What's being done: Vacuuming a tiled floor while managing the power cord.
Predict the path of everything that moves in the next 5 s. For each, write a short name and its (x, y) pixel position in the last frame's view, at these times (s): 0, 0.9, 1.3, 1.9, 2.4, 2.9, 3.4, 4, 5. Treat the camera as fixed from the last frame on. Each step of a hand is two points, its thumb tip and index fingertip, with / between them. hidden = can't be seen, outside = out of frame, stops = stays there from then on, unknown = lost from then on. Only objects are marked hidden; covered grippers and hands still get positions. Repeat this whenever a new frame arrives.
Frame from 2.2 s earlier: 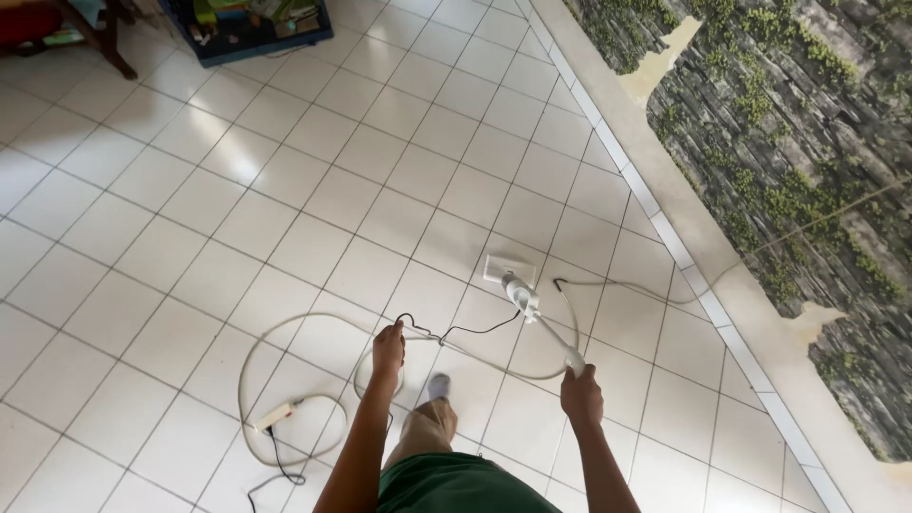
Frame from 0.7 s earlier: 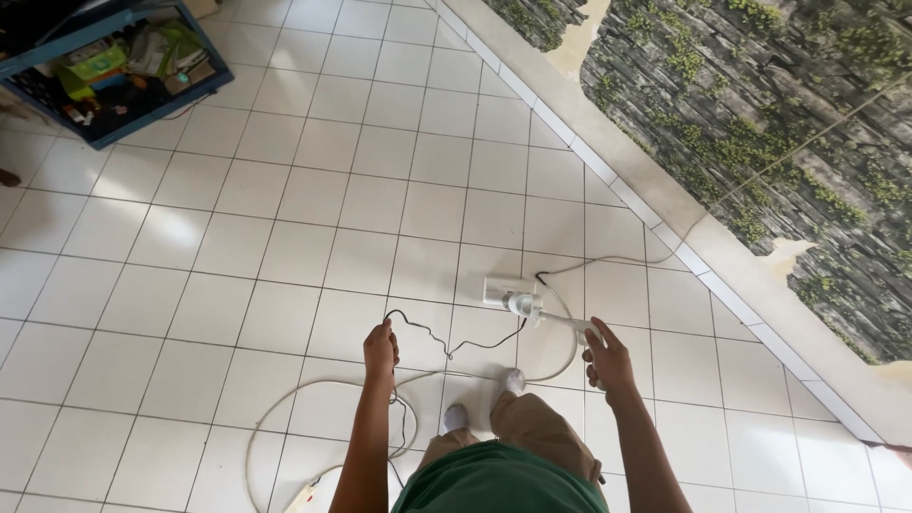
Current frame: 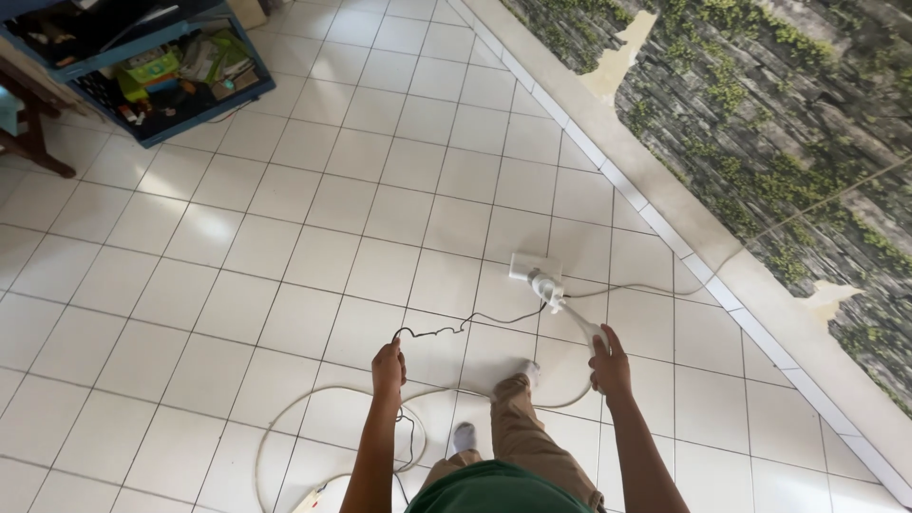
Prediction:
white stick vacuum cleaner: (550, 292) (570, 245) (565, 261) (580, 281) (584, 267) (584, 241) (574, 217) (536, 253) (526, 230)
black power cord: (402, 331) (406, 320) (414, 306) (419, 309) (427, 301) (413, 292) (414, 281) (406, 276) (406, 307)
left hand: (397, 340)/(397, 356) (399, 333)/(399, 350) (410, 313)/(408, 331) (414, 316)/(413, 332) (418, 311)/(418, 327) (407, 304)/(410, 318) (407, 292)/(412, 307) (400, 284)/(406, 299) (404, 317)/(413, 332)
right hand: (596, 338)/(601, 326) (606, 289)/(615, 280) (612, 301)/(620, 292) (632, 318)/(643, 311) (636, 312)/(644, 304) (634, 283)/(642, 275) (613, 273)/(621, 245) (621, 280)/(613, 250) (588, 273)/(595, 257)

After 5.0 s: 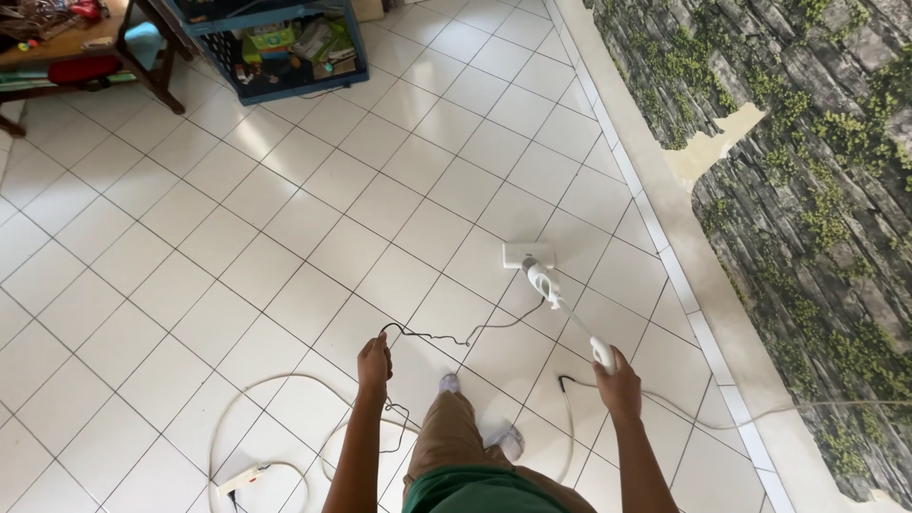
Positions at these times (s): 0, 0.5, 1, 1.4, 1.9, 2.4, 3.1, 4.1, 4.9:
white stick vacuum cleaner: (547, 289) (547, 333) (528, 394) (491, 426) (475, 381) (459, 298) (432, 212) (395, 108) (379, 96)
black power cord: (389, 325) (369, 351) (336, 411) (314, 474) (310, 445) (319, 361) (305, 282) (270, 174) (255, 156)
left hand: (384, 334)/(385, 353) (362, 359)/(363, 378) (329, 418)/(331, 441) (307, 477)/(310, 501) (305, 451)/(311, 472) (317, 367)/(323, 386) (305, 288)/(315, 302) (270, 180)/(283, 193) (256, 162)/(265, 173)
right hand: (594, 363)/(610, 348) (620, 409)/(632, 385) (605, 468)/(613, 436) (571, 462)/(581, 450) (546, 415)/(560, 406) (524, 341)/(535, 333) (493, 244)/(506, 242) (444, 134)/(457, 139) (428, 94)/(431, 79)

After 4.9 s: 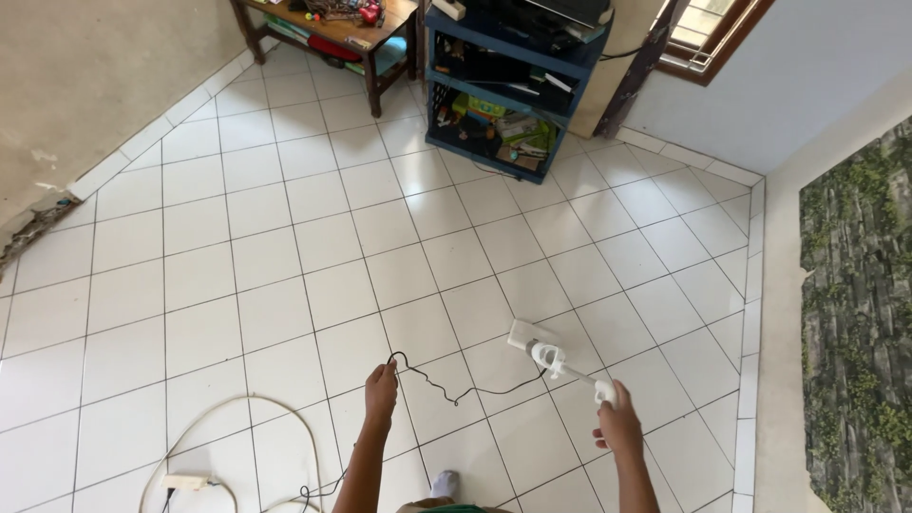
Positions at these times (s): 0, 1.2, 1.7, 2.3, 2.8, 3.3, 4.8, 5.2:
white stick vacuum cleaner: (550, 359) (583, 230) (582, 188) (577, 152) (579, 153) (579, 149) (618, 243) (604, 230)
black power cord: (396, 355) (464, 209) (469, 174) (481, 145) (478, 142) (476, 145) (468, 204) (463, 238)
left hand: (393, 361)/(394, 380) (463, 215)/(462, 232) (467, 177)/(469, 191) (479, 148)/(480, 161) (477, 145)/(476, 157) (474, 149)/(473, 160) (462, 209)/(465, 221) (457, 242)/(461, 253)
right hand: (606, 405)/(616, 380) (617, 268)/(627, 255) (617, 226)/(625, 214) (604, 200)/(614, 184) (632, 187)/(637, 174) (624, 184)/(631, 171) (716, 261)/(724, 267) (702, 246)/(707, 246)

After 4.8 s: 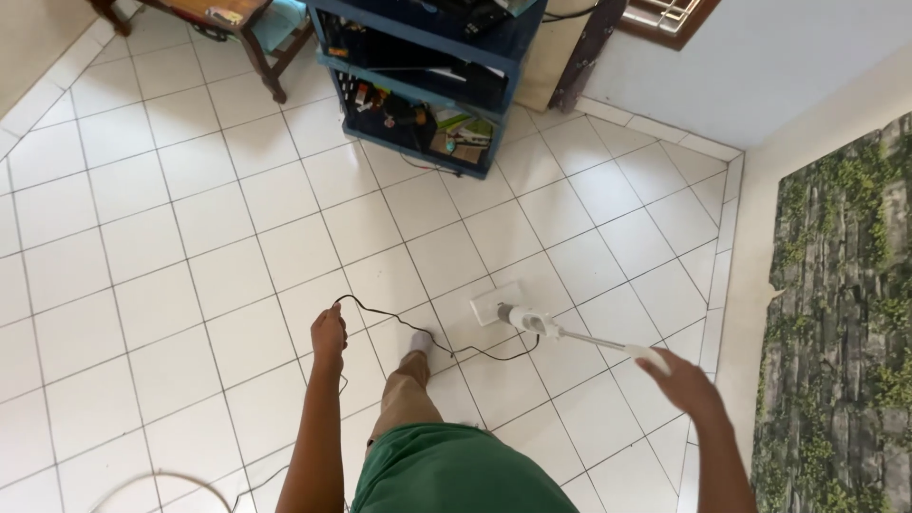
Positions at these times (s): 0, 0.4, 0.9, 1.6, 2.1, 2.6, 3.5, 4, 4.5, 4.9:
white stick vacuum cleaner: (533, 322) (517, 307) (467, 243) (417, 164) (377, 114) (335, 83) (270, 43) (302, 48) (259, 55) (251, 80)
black power cord: (343, 296) (337, 343) (311, 298) (296, 246) (291, 221) (277, 196) (215, 141) (218, 144) (238, 169) (259, 185)
left hand: (337, 304)/(339, 322) (331, 348)/(334, 365) (309, 308)/(314, 322) (297, 254)/(307, 270) (295, 228)/(309, 238) (280, 202)/(294, 211) (222, 147)/(236, 153) (222, 152)/(235, 157) (244, 176)/(258, 180) (267, 191)/(284, 193)
right hand: (639, 359)/(651, 354) (623, 339)/(633, 327) (565, 269)/(570, 265) (508, 167)/(516, 168) (456, 118)/(464, 116) (408, 68)/(417, 68) (351, 34)/(359, 36) (369, 4)/(369, 5) (333, 20)/(331, 21) (336, 79)/(330, 77)

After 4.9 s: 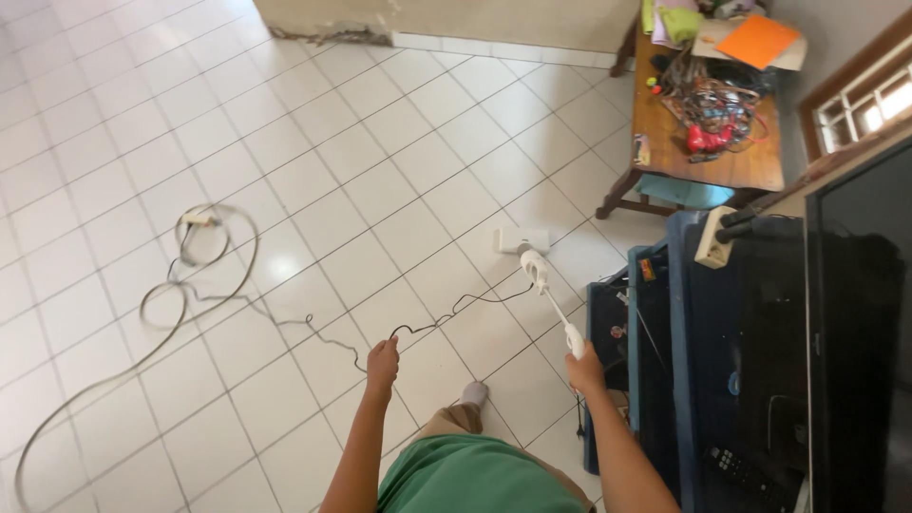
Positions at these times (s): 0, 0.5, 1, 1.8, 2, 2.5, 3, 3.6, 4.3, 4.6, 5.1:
white stick vacuum cleaner: (537, 271) (531, 331) (535, 383) outside outside outside outside (477, 505) (443, 362) (425, 305) (400, 231)
black power cord: (399, 328) (384, 400) (376, 471) outside outside outside outside outside (318, 467) (301, 398) (285, 306)
left hand: (395, 337)/(394, 354) (378, 408)/(379, 428) (370, 480)/(371, 499) outside outside outside outside outside (315, 473)/(320, 496) (298, 404)/(306, 424) (281, 314)/(289, 330)
right hand: (569, 354)/(575, 343) (577, 407)/(580, 395) (595, 469)/(599, 452) outside outside outside outside outside (516, 390)/(522, 370) (491, 331)/(497, 316) (458, 250)/(466, 238)

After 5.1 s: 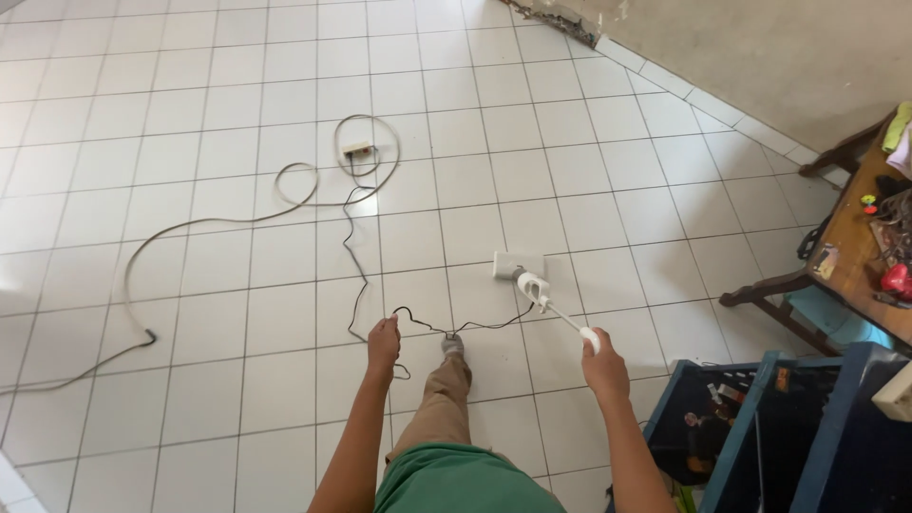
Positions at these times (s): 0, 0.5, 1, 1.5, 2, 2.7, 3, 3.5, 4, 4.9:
white stick vacuum cleaner: (534, 289) (541, 212) (538, 143) (535, 170) (517, 178) (472, 121) (464, 131) (445, 168) (406, 145) (411, 154)
black power cord: (400, 309) (423, 240) (401, 225) (405, 215) (406, 216) (367, 250) (365, 249) (364, 226) (366, 225) (370, 232)
left hand: (394, 314)/(394, 334) (417, 246)/(416, 264) (395, 234)/(397, 252) (399, 224)/(403, 238) (401, 222)/(405, 235) (364, 262)/(379, 276) (361, 258)/(377, 272) (362, 231)/(373, 244) (364, 230)/(376, 244) (365, 238)/(376, 252)
right hand: (586, 341)/(596, 329) (591, 261)/(602, 250) (576, 205)/(581, 181) (592, 216)/(589, 191) (573, 201)/(574, 186) (522, 160)/(519, 140) (531, 154)/(521, 137) (527, 158)/(511, 144) (493, 149)/(480, 133) (477, 155)/(477, 154)

